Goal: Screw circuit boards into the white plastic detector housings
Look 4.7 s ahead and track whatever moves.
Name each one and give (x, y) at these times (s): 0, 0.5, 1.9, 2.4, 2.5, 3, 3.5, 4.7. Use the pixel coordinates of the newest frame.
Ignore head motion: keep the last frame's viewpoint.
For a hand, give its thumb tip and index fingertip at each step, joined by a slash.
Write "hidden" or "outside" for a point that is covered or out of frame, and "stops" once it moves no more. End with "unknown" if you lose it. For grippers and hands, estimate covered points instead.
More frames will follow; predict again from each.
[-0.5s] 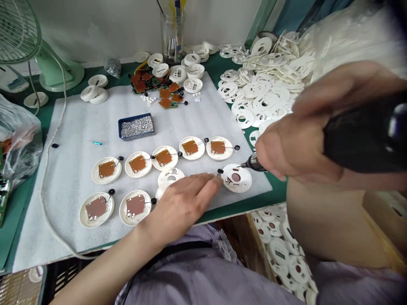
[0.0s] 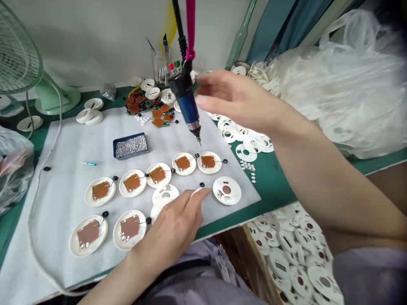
blue and black electric screwdriver: (186, 100) (58, 123) stops
white plastic cover disc: hidden (256, 143) (274, 179) (274, 179) (274, 179) (310, 171) (268, 186) (226, 193)
white housing with circuit board: (198, 194) (204, 197) (201, 201) (201, 201) (201, 201) (202, 203) (202, 196) (198, 199)
left hand: (198, 210)/(212, 191) (197, 206)/(210, 193) (196, 191)/(204, 188) (194, 185)/(197, 179) (198, 189)/(200, 184) (214, 190)/(209, 188) (219, 199)/(210, 193) (197, 219)/(209, 206)
right hand: (201, 100)/(199, 87) (247, 147)/(262, 134) unknown

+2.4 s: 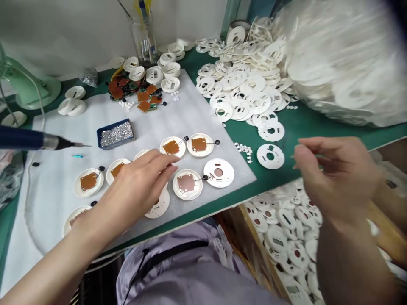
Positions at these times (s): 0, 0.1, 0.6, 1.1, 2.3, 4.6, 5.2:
white plastic cover disc: (270, 156) (270, 156) (309, 141) (259, 162) (213, 172) (179, 188) (179, 188)
white housing with circuit board: (113, 215) (113, 215) (113, 215) (113, 215) (113, 215) (94, 211) (94, 210)
left hand: (176, 168)/(181, 162) (181, 172)/(185, 166) (201, 172)/(197, 170) (208, 181)/(199, 176) (184, 202)/(197, 189) (105, 221)/(108, 192) (109, 216)/(111, 197)
right hand: (293, 147)/(292, 141) (292, 156)/(294, 145) (283, 143)/(285, 144) (252, 159)/(253, 164) (212, 175)/(212, 178) unknown

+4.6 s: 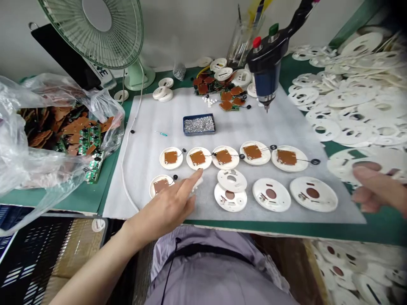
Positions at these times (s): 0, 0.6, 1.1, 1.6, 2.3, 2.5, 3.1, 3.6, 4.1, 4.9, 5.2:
white plastic cover disc: hidden (284, 174) (286, 185) (268, 188) (245, 189) (240, 191) (198, 190) (192, 193) stops
white plastic cover disc: (232, 180) (232, 180) (232, 180) (232, 180) (232, 180) (232, 180) (232, 180) (232, 180) (232, 178) (217, 182) (219, 181)
white housing with circuit board: (194, 184) (194, 183) (196, 195) (196, 193) (192, 190) (191, 191) (185, 196) hidden hidden hidden hidden
left hand: (191, 196)/(201, 172) (195, 193)/(202, 177) (205, 203)/(207, 185) (207, 193)/(206, 192) (192, 203)/(203, 197) (184, 212)/(203, 198) (192, 208)/(184, 176) (181, 208)/(193, 197) (166, 200)/(169, 183) (157, 196)/(160, 180) (157, 196)/(159, 185)

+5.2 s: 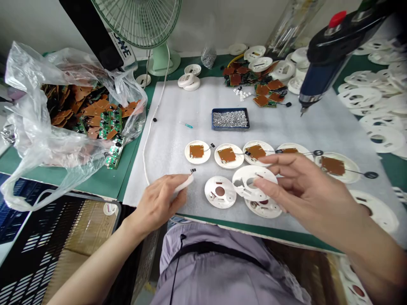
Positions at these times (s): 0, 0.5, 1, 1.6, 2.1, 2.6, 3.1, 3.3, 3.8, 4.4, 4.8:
white plastic cover disc: (254, 182) (246, 190) (248, 196) (222, 196) (189, 194) (189, 195) (202, 192) (208, 190) stops
white housing with circuit board: (182, 184) (193, 191) (189, 190) (190, 193) hidden hidden hidden hidden hidden hidden hidden
white housing with circuit board: (337, 167) (337, 167) (337, 167) (337, 167) (337, 167) (337, 167) (337, 167) (335, 169) (331, 163) (331, 168) (327, 162)
left hand: (184, 190)/(190, 179) (201, 181)/(199, 179) (193, 199)/(199, 197) (185, 210)/(198, 196) (191, 210)/(185, 178) (189, 210)/(191, 197) (236, 186)/(260, 184) (365, 170)/(401, 173) (383, 171)/(402, 160) (376, 178)/(402, 169) (372, 174)/(390, 171)
right hand: (252, 178)/(253, 165) (253, 192)/(250, 184) (246, 195)/(241, 189) (217, 192)/(217, 188) (188, 189)/(186, 185) (214, 193)/(199, 190) (385, 189)/(343, 173) outside outside outside outside

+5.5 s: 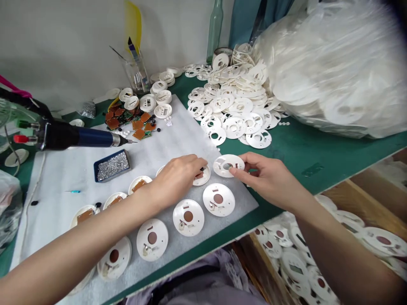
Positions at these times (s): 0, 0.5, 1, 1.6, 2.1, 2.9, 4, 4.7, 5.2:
white plastic cover disc: (228, 165) (234, 165) (223, 167) (200, 173) stops
white plastic cover disc: hidden hidden hidden hidden hidden (217, 136) (223, 171) (226, 160) (211, 177)
white housing with circuit board: (163, 172) (163, 172) (163, 172) hidden hidden (175, 173) (173, 177) (176, 175) (177, 182)
left hand: (197, 170)/(205, 171) (194, 183)/(204, 182) (195, 185)/(209, 179) (196, 185)/(194, 160) (198, 184)/(196, 168) (171, 178)/(179, 166) (175, 185)/(176, 172) (189, 181)/(182, 177) (174, 195)/(182, 192)
right hand: (234, 169)/(238, 172) (234, 167)/(234, 166) (221, 169)/(223, 167) (200, 170)/(198, 161) (201, 170)/(195, 162) (221, 144)/(212, 132) (219, 154)/(217, 155) (223, 170)/(228, 149) (213, 188)/(229, 188)

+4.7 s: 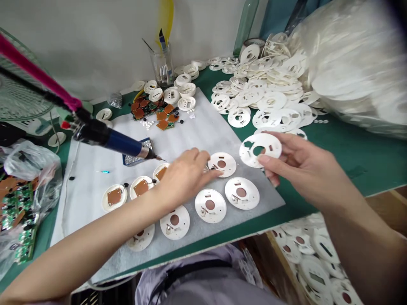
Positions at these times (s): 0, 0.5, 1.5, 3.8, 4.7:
white plastic cover disc: (260, 150) (242, 167) (215, 170) (193, 177) (193, 177)
white plastic cover disc: hidden hidden hidden (235, 161) (236, 172)
white housing with circuit board: (197, 166) (197, 174) (196, 175) hidden hidden
white housing with circuit board: (163, 173) (163, 173) hidden (169, 175) (170, 187)
left hand: (213, 172)/(205, 167) (197, 183)/(204, 183) (198, 193)/(199, 168) (167, 182)/(174, 169) (177, 181)/(176, 182)
right hand: (255, 161)/(257, 143) (242, 178)/(255, 181) (214, 170)/(218, 158) (229, 168)/(238, 174) (233, 170)/(245, 175)

